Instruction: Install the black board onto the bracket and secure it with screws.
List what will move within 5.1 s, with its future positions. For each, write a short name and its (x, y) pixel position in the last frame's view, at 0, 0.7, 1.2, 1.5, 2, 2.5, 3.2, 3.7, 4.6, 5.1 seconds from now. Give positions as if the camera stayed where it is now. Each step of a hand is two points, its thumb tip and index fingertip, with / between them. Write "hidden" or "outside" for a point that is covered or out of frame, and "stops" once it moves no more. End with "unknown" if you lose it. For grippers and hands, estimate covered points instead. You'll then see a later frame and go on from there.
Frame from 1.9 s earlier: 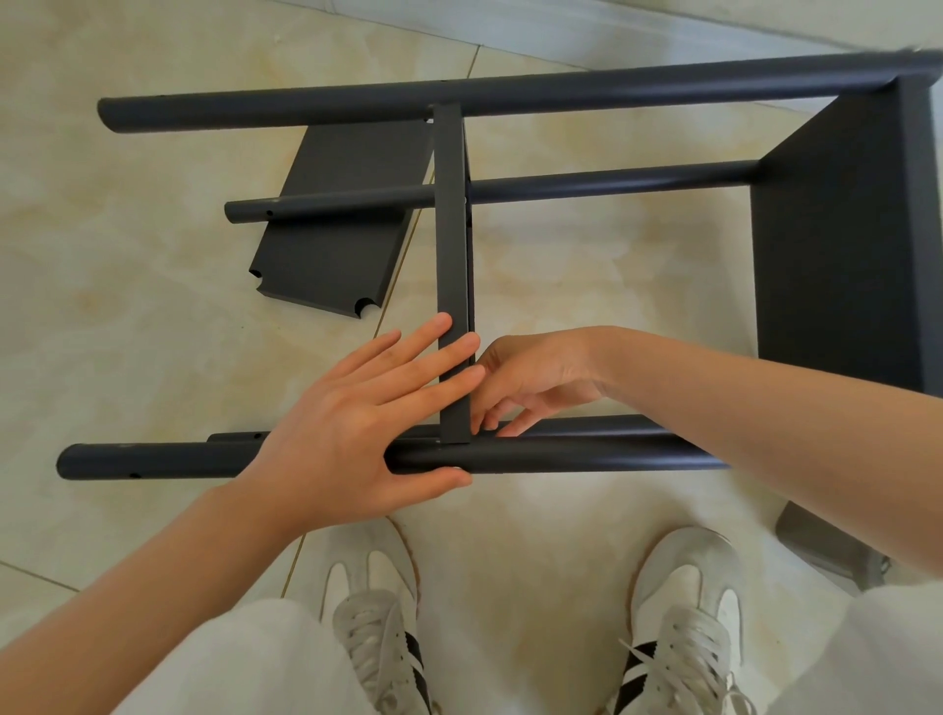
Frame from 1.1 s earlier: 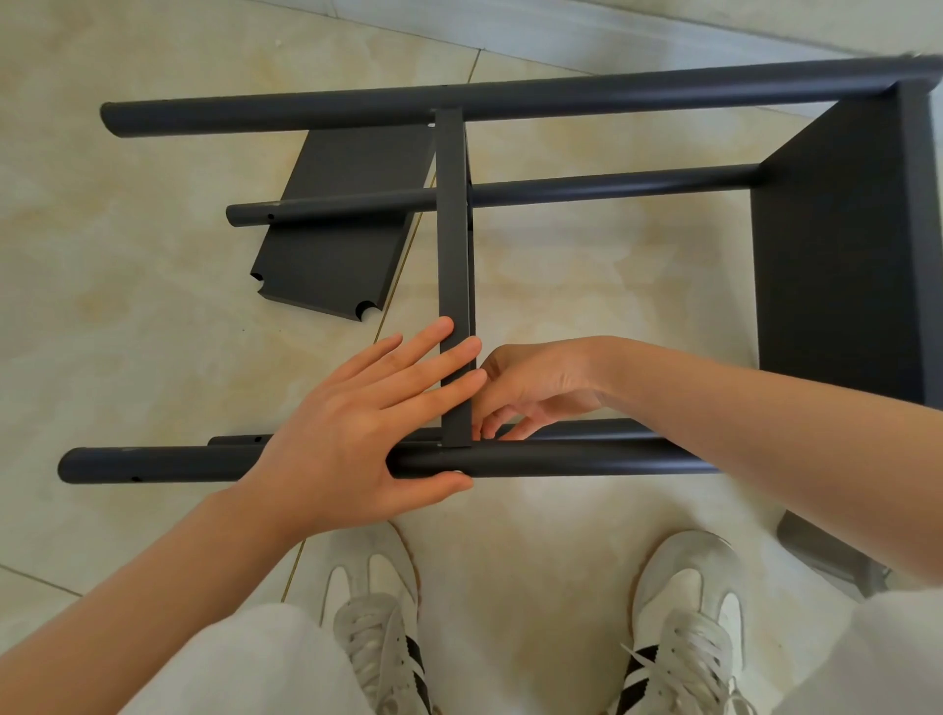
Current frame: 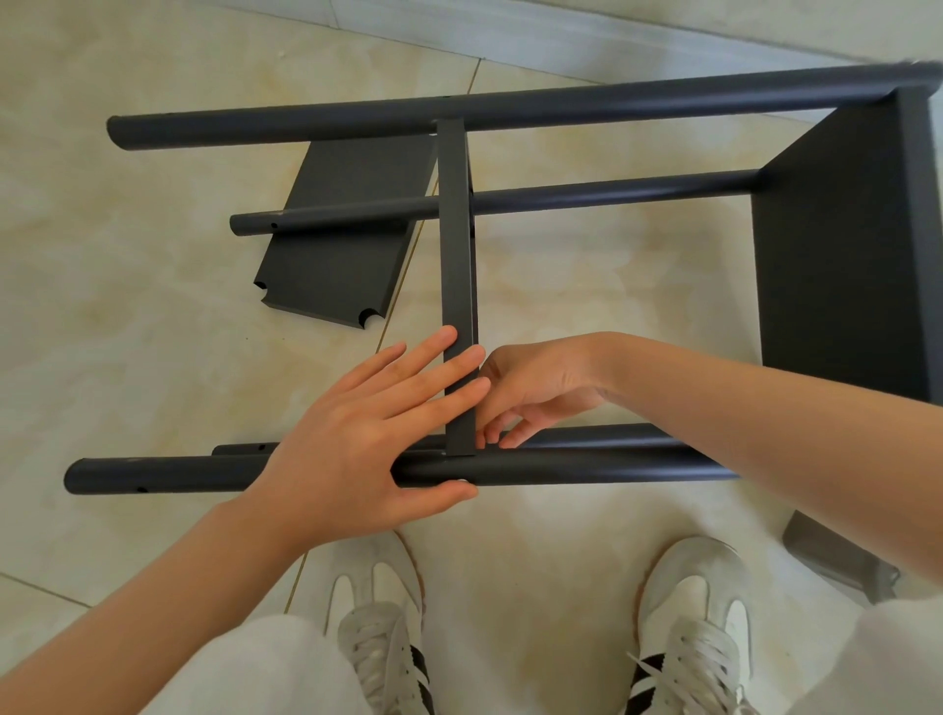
left hand: (478, 477)/(483, 373) (476, 479)/(483, 373) (478, 479)/(485, 373) (477, 478)/(484, 372) (477, 478)/(484, 372) (478, 479)/(485, 373) (476, 475)/(481, 371) (476, 480)/(486, 372) (435, 460)/(442, 439) (349, 416)/(375, 404)
right hand: (469, 439)/(464, 441) (466, 434)/(465, 441) (474, 438)/(477, 444) (470, 439)/(469, 445) (473, 437)/(473, 446) (473, 437)/(463, 448) (474, 437)/(470, 449) (469, 439)/(456, 455) (516, 454)/(476, 425) (514, 448)/(477, 418)

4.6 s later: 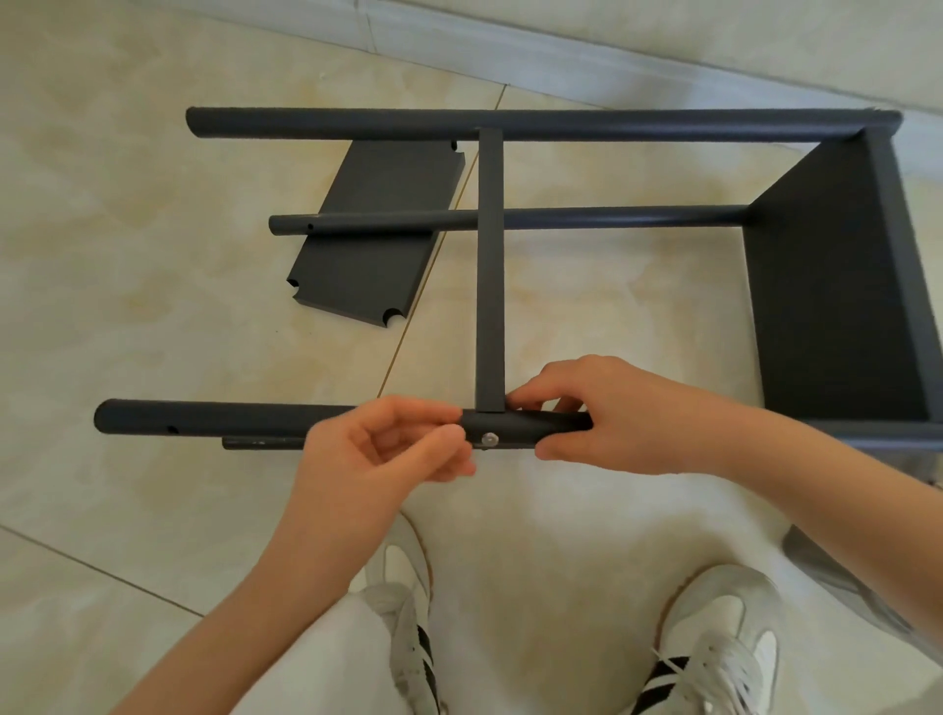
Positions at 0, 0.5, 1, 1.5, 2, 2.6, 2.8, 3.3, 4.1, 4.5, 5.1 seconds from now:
black shelf frame with four poles: (491, 280) (491, 282) (496, 261) (494, 153) (467, 35) (635, 4) (673, 71) (640, 113) outside outside outside
left hand: (459, 433)/(465, 417) (380, 394)/(403, 386) (376, 354)/(389, 346) outside unknown
right hand: (530, 440)/(493, 413) (528, 434)/(494, 406) (539, 398)/(509, 380) (595, 199)/(560, 177) outside unknown

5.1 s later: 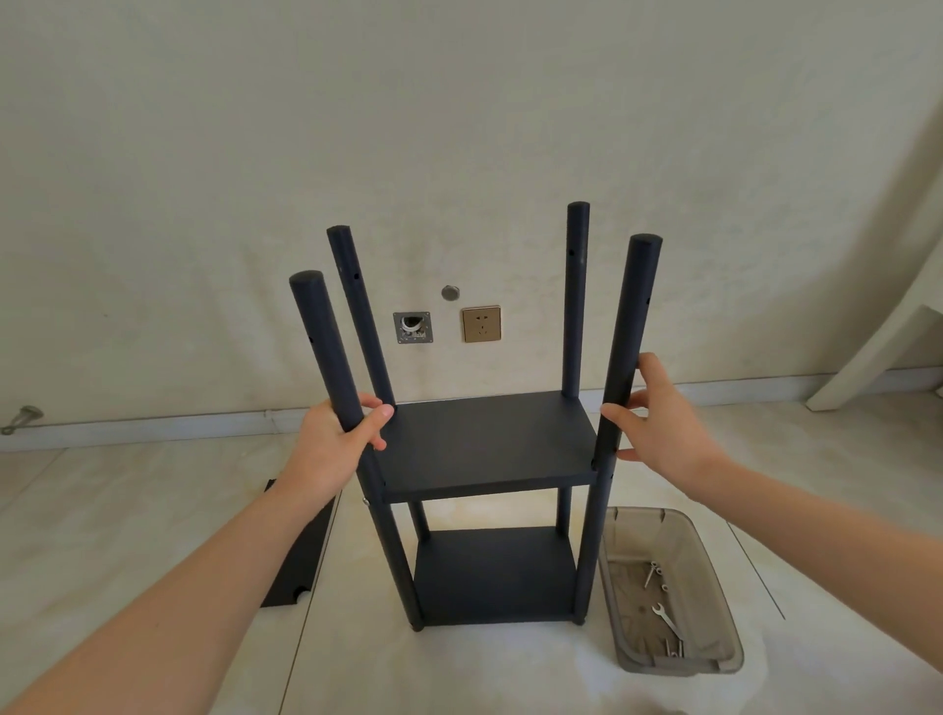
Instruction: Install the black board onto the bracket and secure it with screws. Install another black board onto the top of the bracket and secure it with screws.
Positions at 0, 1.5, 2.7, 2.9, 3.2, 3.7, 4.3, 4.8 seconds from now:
black board with notched corners: (299, 557) (299, 557) (280, 536) (279, 542) (263, 555) (262, 555) (179, 531) (273, 494)
left hand: (385, 406)/(385, 411) (272, 525)/(275, 538) (243, 607)/(230, 587) (250, 603)/(227, 586) (217, 608)/(196, 616) (236, 623)/(231, 602) (103, 598)/(73, 580) (59, 522)/(40, 464)
right hand: (604, 406)/(615, 364) (503, 561)/(517, 552) (295, 593)/(295, 591) (303, 600)/(298, 599) (295, 582)/(309, 573) (281, 564)/(306, 535) (241, 513)/(223, 467) (374, 466)/(337, 407)

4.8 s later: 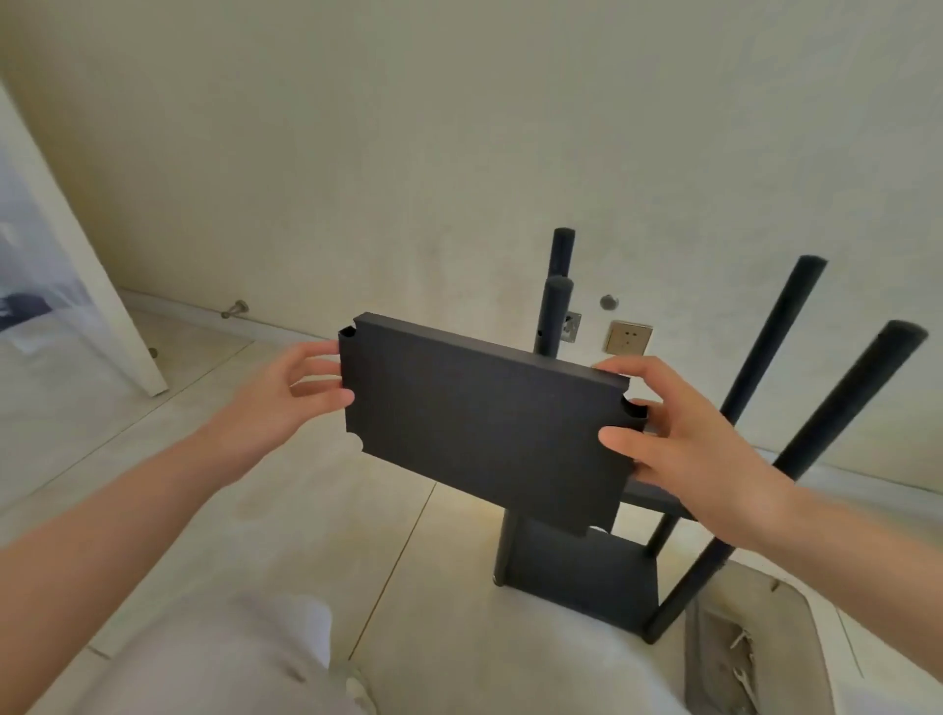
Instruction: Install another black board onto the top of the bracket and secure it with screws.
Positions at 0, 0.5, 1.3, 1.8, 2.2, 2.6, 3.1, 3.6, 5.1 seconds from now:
black board with notched corners: (486, 422) (653, 419) (726, 242) (750, 204) (739, 238) (730, 254) (722, 271) (715, 279) (713, 293)
left hand: (350, 389)/(349, 346) (464, 381)/(467, 336) (543, 181)/(534, 190) (577, 179)/(596, 149) (576, 225)/(609, 202) (579, 237)/(608, 216) (572, 257)/(593, 236) (569, 259)/(577, 241) (577, 279)/(582, 272)
right hand: (598, 424)/(593, 368) (817, 395)/(836, 355) (920, 259)/(912, 261) (912, 238)/(896, 257) (888, 253)/(867, 279) (871, 271)/(848, 298) (852, 290)/(839, 310) (851, 300)/(833, 289) (845, 310)/(840, 322)

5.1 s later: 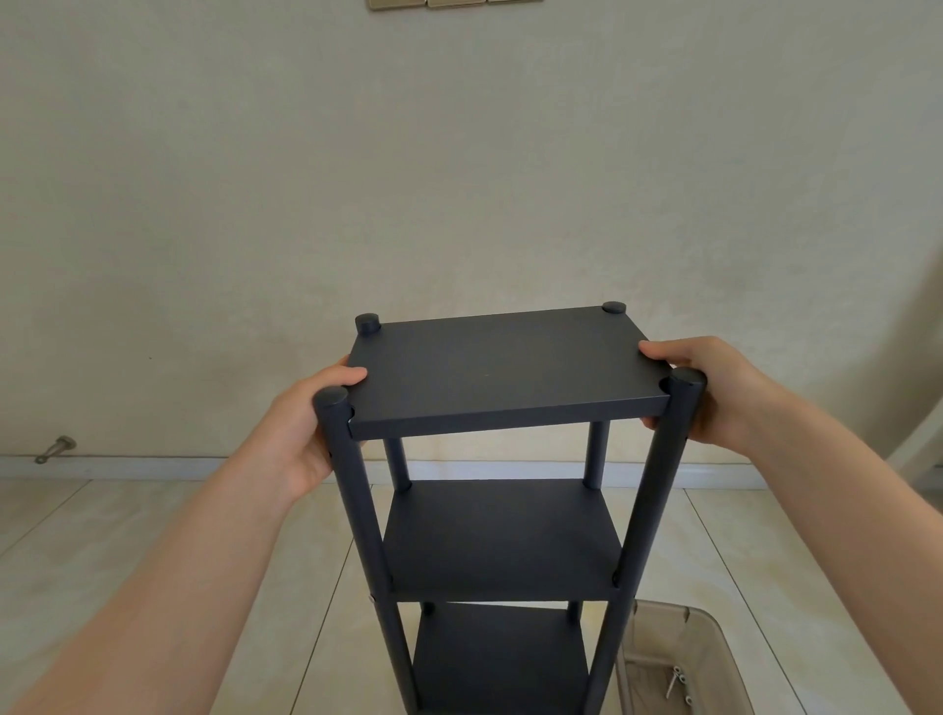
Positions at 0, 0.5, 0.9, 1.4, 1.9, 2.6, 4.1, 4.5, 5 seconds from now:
black board with notched corners: (501, 367) (499, 369) (500, 365) (494, 368) (492, 386) (516, 391) (503, 396) stops
left hand: (371, 373)/(379, 362) (353, 361)/(361, 362) (578, 457)/(575, 338) (525, 394)/(586, 319) (525, 411)/(584, 339) (431, 382)/(406, 351) (348, 409)/(359, 406) (347, 411)/(357, 408) (347, 416)/(362, 413)
right hand: (635, 353)/(635, 365) (633, 343)/(631, 363) (632, 345)/(626, 363) (629, 350)/(622, 370) (624, 367)/(622, 389) (633, 370)/(622, 389) (668, 413)/(644, 414) (676, 419)/(647, 415) (688, 431)/(653, 429)

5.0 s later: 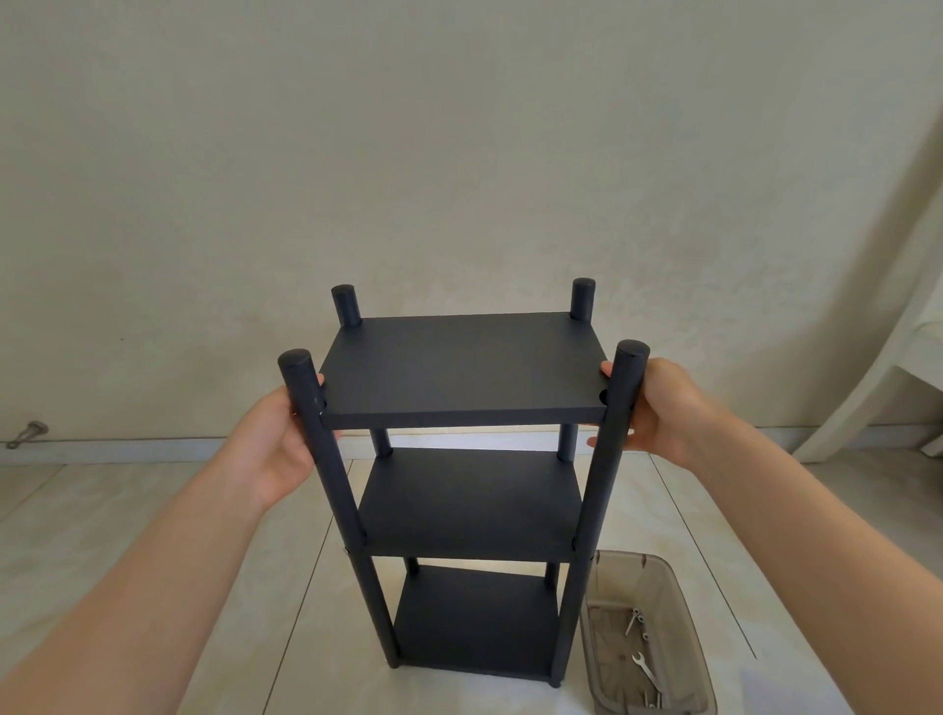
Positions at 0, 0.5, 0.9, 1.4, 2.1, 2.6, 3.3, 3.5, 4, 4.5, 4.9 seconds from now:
black shelf frame with four poles: (470, 504) (470, 504) (453, 498) (450, 515) (448, 510) (455, 514) (452, 522) (447, 525) (416, 527) stops
black board with notched corners: (466, 364) (462, 362) (447, 357) (415, 355) (423, 355) (433, 361) (422, 371) (420, 373) (398, 375) (395, 378) (405, 375)
left hand: (319, 380)/(333, 377) (319, 368)/(323, 373) (263, 373)/(282, 402) (446, 371)/(443, 370) (424, 384)/(433, 369) (404, 381)/(406, 381) (398, 399)/(399, 400) (395, 405)/(397, 399) (349, 395)/(349, 399) (352, 395)/(354, 397) (290, 402)/(323, 415)
right hand: (631, 384)/(600, 384) (624, 381)/(596, 379) (598, 387)/(565, 383) (526, 383)/(512, 407) (555, 383)/(556, 340) (535, 392)/(527, 344) (525, 410)/(520, 371) (516, 421)/(508, 375) (506, 352)/(471, 365) (487, 394)/(456, 392) (509, 407)/(473, 400)

